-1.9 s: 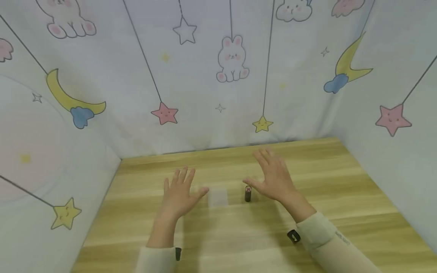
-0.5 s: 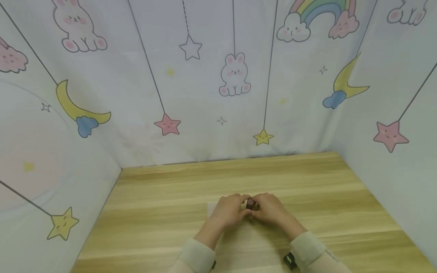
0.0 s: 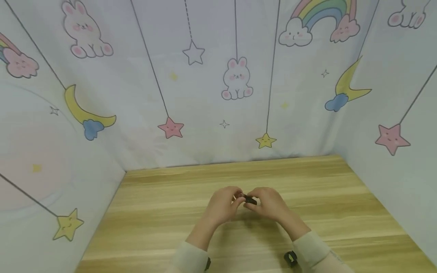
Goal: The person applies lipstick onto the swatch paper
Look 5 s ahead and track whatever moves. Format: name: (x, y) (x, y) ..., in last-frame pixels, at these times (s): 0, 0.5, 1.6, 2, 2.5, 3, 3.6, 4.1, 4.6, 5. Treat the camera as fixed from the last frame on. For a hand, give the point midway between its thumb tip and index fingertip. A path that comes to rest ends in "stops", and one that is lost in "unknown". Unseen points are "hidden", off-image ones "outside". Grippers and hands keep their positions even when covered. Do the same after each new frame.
black lipstick tube: (253, 202) (243, 176) (237, 170) (243, 161) (245, 160) (245, 161) stops
black lipstick cap with pink top: (246, 198) (230, 175) (223, 170) (208, 166) (210, 169) (206, 167) (201, 172) (199, 186) (202, 206) (201, 213)
left hand: (240, 196) (223, 175) (221, 171) (207, 167) (209, 171) (206, 168) (203, 175) (200, 190) (202, 207) (201, 215)
right hand: (240, 200) (232, 178) (226, 172) (238, 165) stops

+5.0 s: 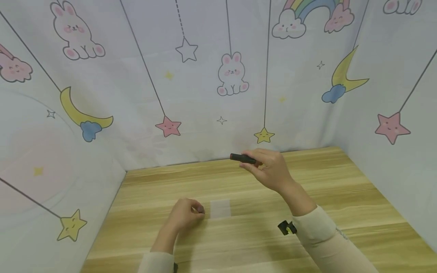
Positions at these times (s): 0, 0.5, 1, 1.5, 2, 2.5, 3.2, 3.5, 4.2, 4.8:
black lipstick tube: (243, 159) (244, 158) (244, 159) (244, 158) (238, 161) (233, 164) stops
left hand: (201, 212) (201, 213) (199, 213) (204, 188) (226, 166) stops
right hand: (237, 161) (238, 160) (239, 161) (238, 161) (232, 163) (226, 165) stops

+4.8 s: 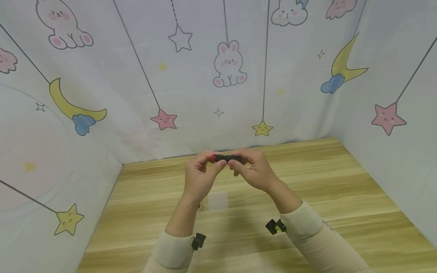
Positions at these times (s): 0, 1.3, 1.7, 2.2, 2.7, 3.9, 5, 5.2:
black lipstick tube: (227, 159) (226, 161) (225, 163) (226, 164) (227, 171) (224, 193) (223, 196) (223, 197)
left hand: (221, 159) (215, 174) (208, 196) (211, 201) stops
right hand: (224, 161) (226, 164) (225, 166) (225, 165) (224, 173) (219, 194) (220, 199) (219, 199)

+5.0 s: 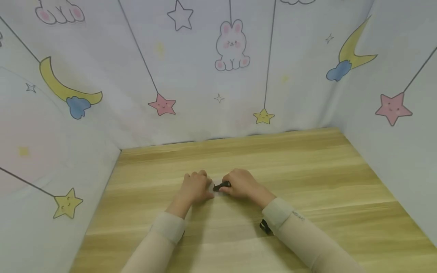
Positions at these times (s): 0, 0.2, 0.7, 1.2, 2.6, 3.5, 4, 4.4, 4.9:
black lipstick tube: (223, 185) (223, 186) (222, 186) (227, 176) (231, 165) (229, 153) (228, 150) (225, 152) (225, 152)
black lipstick cap with pink top: hidden hidden hidden hidden (197, 177) (207, 149) (213, 164) (207, 160) (206, 160)
left hand: (210, 189) (210, 189) (210, 188) (207, 180) (202, 174) (199, 145) (216, 153) stops
right hand: (219, 188) (219, 188) (217, 188) (222, 178) (225, 166) (226, 155) (224, 152) (222, 153) (220, 155)

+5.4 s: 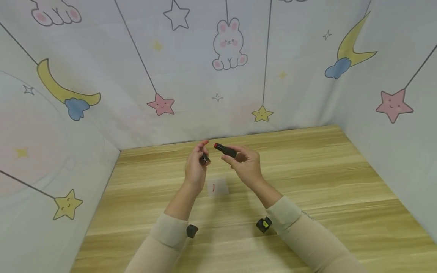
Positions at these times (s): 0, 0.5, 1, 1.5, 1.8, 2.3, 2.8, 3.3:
black lipstick tube: (226, 150) (226, 152) (226, 155) (227, 156) (227, 156) (226, 159) (234, 166) (241, 180)
black lipstick cap with pink top: (205, 159) (208, 149) (214, 150) (217, 152) (216, 152) (218, 152) (232, 157) (240, 173)
left hand: (203, 146) (198, 141) (203, 142) (207, 145) (207, 146) (216, 148) (232, 156) (240, 173)
right hand: (221, 153) (221, 153) (219, 156) (219, 156) (217, 157) (217, 160) (225, 166) (234, 179)

